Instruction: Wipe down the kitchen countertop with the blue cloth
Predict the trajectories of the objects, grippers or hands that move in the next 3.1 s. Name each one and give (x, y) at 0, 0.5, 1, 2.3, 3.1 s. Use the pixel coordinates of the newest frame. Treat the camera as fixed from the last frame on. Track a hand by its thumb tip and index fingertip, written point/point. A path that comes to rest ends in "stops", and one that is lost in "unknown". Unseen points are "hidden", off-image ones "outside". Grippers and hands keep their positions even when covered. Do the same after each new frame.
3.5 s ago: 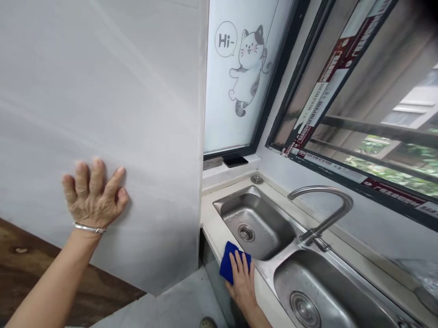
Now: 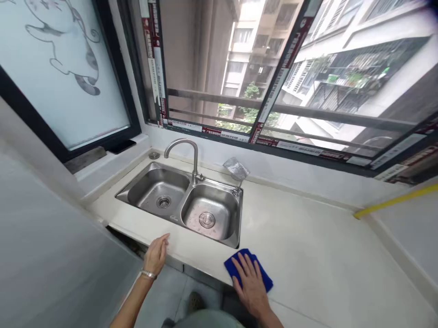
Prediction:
blue cloth: (248, 271) (263, 247) (256, 199) (249, 204) (255, 190)
left hand: (163, 243)/(168, 235) (171, 235)/(174, 231) stops
right hand: (236, 277)/(233, 259) (249, 245)/(252, 233) (247, 196)/(248, 190) (241, 211)/(237, 209) (244, 191)/(246, 184)

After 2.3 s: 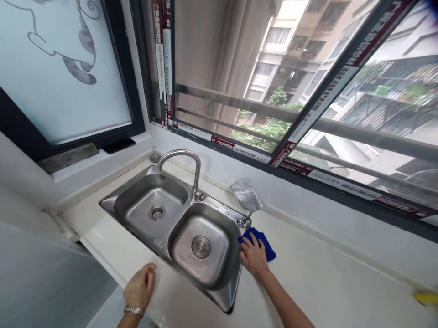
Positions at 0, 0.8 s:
blue cloth: (257, 245) (268, 226)
right hand: (245, 252)/(240, 247) (254, 223)/(257, 213)

